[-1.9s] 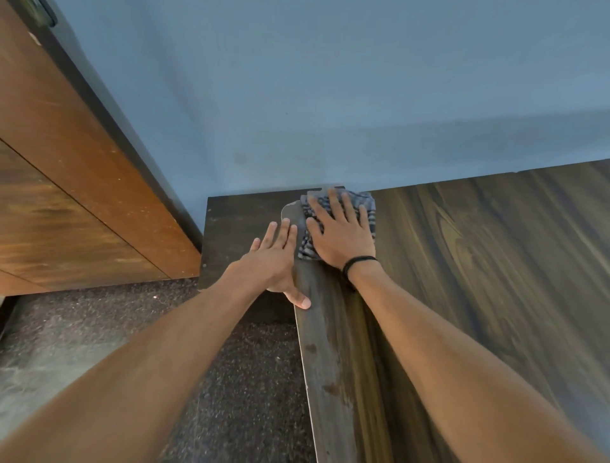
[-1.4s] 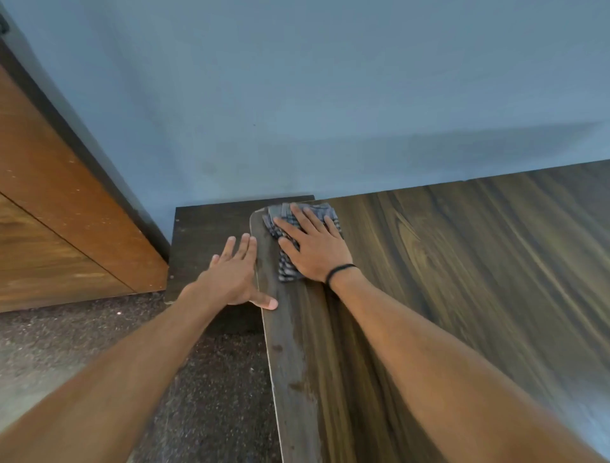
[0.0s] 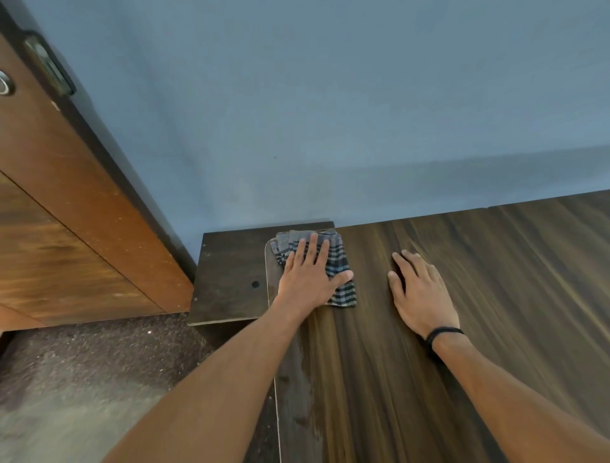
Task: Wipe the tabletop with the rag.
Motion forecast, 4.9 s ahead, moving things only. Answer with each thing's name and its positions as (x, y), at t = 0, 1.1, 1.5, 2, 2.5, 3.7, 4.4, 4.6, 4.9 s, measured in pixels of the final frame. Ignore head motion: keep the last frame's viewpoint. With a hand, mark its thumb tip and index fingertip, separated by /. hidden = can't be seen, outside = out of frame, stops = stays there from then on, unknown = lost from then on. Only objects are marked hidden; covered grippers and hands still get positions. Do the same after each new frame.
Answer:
checkered rag: (315, 265) (304, 263) (302, 261) (304, 274) (305, 277) (319, 324) (331, 346) (318, 324) (330, 346)
left hand: (350, 271)/(324, 238) (327, 236)/(296, 215) (326, 257)/(299, 232) (332, 267)/(301, 242) (333, 269)/(302, 243) (348, 324)/(319, 286) (364, 341)/(324, 309) (346, 317)/(310, 285) (360, 346)/(325, 305)
right hand: (392, 273)/(397, 255) (393, 272)/(398, 254) (388, 271)/(396, 251) (390, 273)/(396, 253) (390, 272)/(397, 254) (378, 292)/(382, 264) (388, 301)/(389, 269) (387, 298)/(388, 267) (387, 296)/(389, 267)

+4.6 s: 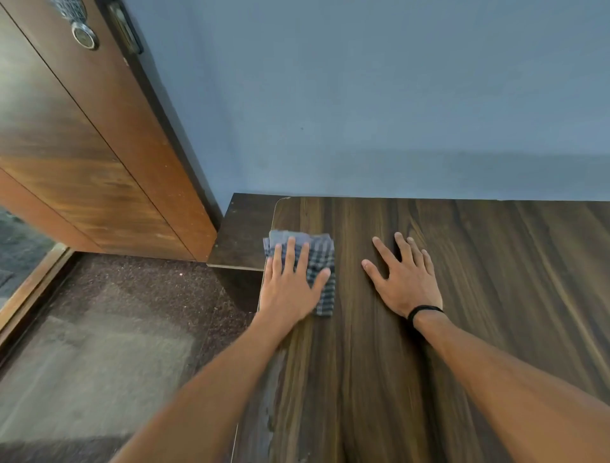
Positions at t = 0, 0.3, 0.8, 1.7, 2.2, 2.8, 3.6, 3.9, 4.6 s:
checkered rag: (301, 270) (306, 289) (298, 291) (301, 358) (296, 372) (286, 395) outside outside (287, 382)
left hand: (325, 268)/(302, 238) (330, 292)/(310, 256) (325, 293)/(304, 259) (328, 365)/(304, 318) (321, 382)/(295, 333) (319, 395)/(283, 348) outside/(283, 425) outside/(286, 432) (321, 385)/(286, 341)
right hand: (367, 261)/(378, 237) (368, 260)/(379, 237) (351, 333)/(365, 275) (351, 334)/(362, 276) (351, 330)/(363, 274) (359, 400)/(355, 320) (361, 400)/(359, 325) (359, 400)/(359, 326) (360, 396)/(358, 332)

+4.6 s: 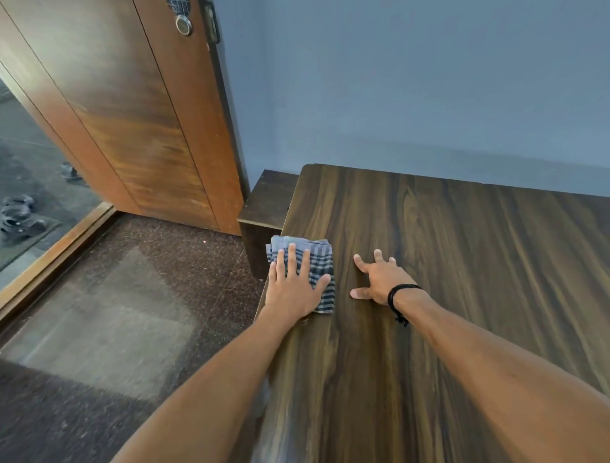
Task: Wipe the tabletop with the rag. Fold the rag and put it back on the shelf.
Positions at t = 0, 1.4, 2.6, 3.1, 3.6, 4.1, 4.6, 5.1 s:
checkered rag: (301, 272) (267, 416) (390, 435) (387, 414) (453, 326) outside hidden hidden
left hand: (326, 273)/(303, 247) (294, 428)/(270, 373) outside/(395, 391) (378, 459)/(351, 378) (421, 281)/(361, 288) outside outside unknown
right hand: (353, 292)/(357, 253) (358, 321)/(358, 272) (406, 342)/(406, 334) (419, 411)/(420, 395) (470, 321)/(451, 280) outside unknown

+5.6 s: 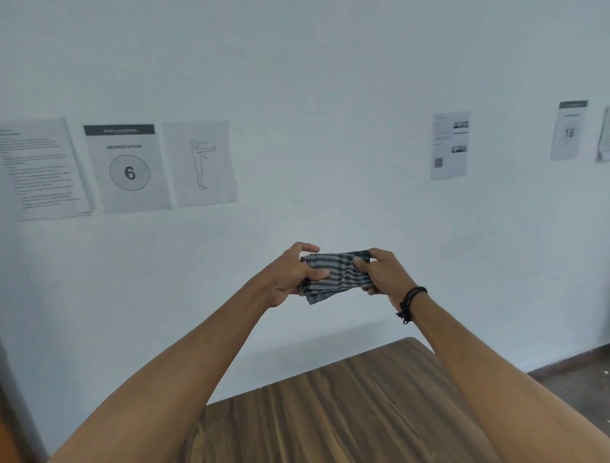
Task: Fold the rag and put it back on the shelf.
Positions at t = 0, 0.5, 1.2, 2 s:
checkered rag: (335, 273) (445, 311) (477, 317) (469, 374)
left hand: (328, 273)/(319, 250) (440, 315)/(419, 297) (472, 322)/(460, 306) (459, 373)/(453, 363)
right hand: (355, 258)/(353, 263) (455, 305)/(454, 300) (488, 316)/(489, 311) (473, 373)/(471, 369)

